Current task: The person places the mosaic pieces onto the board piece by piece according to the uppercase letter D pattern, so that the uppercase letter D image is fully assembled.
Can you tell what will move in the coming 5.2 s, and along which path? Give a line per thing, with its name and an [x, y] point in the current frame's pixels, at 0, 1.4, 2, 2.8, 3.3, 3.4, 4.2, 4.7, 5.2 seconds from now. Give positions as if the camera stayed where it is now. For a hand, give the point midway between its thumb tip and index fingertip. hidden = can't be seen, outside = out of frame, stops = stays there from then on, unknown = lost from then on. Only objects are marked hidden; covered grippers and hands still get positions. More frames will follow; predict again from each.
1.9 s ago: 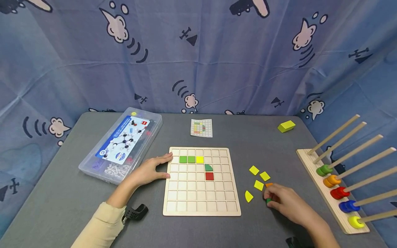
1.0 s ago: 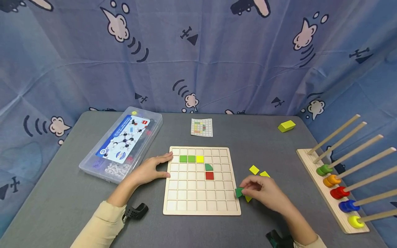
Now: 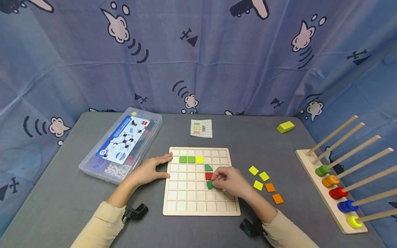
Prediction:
right hand: [219, 183] [220, 183] [232, 180] [259, 171] [255, 178] [254, 181] [251, 197] [253, 201] [251, 194]

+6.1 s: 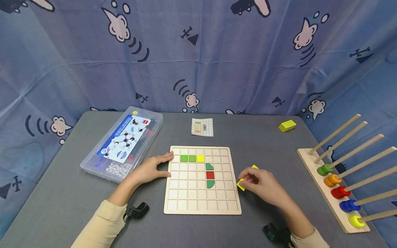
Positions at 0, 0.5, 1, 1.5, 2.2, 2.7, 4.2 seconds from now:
yellow quarter-circle tile: [241, 184] [228, 181] [211, 190] [202, 194] stops
right hand: [245, 182] [235, 181] [219, 189] [210, 192] [210, 192] [218, 189] [282, 195]

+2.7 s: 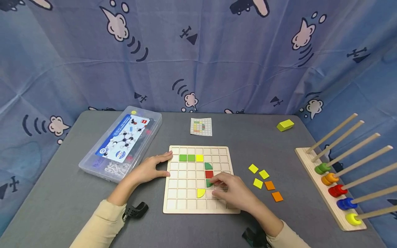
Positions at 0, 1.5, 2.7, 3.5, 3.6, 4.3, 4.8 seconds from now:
orange square tile: [277, 197] [277, 197] [272, 191] [227, 195] [220, 196] [194, 193] [192, 192]
right hand: [217, 188] [280, 194] [277, 191] [233, 196] [226, 197] [202, 194] [199, 193]

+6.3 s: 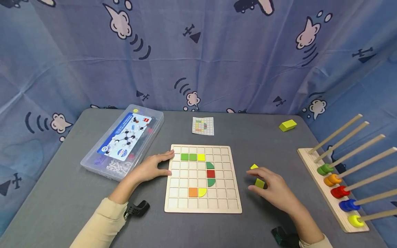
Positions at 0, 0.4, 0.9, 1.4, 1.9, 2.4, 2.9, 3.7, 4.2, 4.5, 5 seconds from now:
orange square tile: [272, 185] [272, 185] [271, 186] [272, 186] [258, 184] [226, 188] [197, 190] [183, 192] stops
right hand: [253, 180] [277, 182] [277, 186] [278, 186] [264, 185] [232, 189] [205, 191] [192, 192] [192, 192] [200, 183] [234, 171]

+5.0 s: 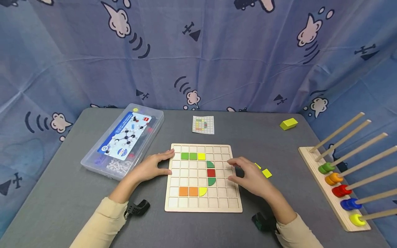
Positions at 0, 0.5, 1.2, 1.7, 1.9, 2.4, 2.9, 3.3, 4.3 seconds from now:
yellow square tile: [258, 166] [258, 166] [255, 167] [253, 166] [247, 166] [220, 175] [194, 181] [185, 180] [184, 181]
right hand: [234, 170] [257, 164] [262, 168] [260, 166] [255, 167] [227, 176] [201, 180] [194, 179] [192, 180]

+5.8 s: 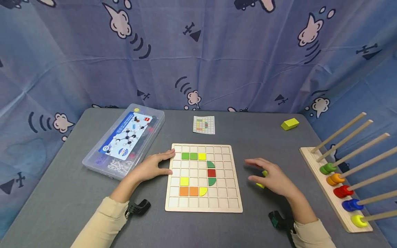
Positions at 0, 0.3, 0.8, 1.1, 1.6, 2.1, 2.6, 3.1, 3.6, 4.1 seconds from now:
yellow square tile: [265, 173] [265, 173] [267, 173] [267, 174] [265, 171] [250, 167] [215, 171] [191, 170] [184, 171] [184, 171]
right hand: [252, 169] [267, 170] [272, 173] [273, 173] [271, 172] [257, 169] [222, 173] [198, 172] [191, 171] [192, 171]

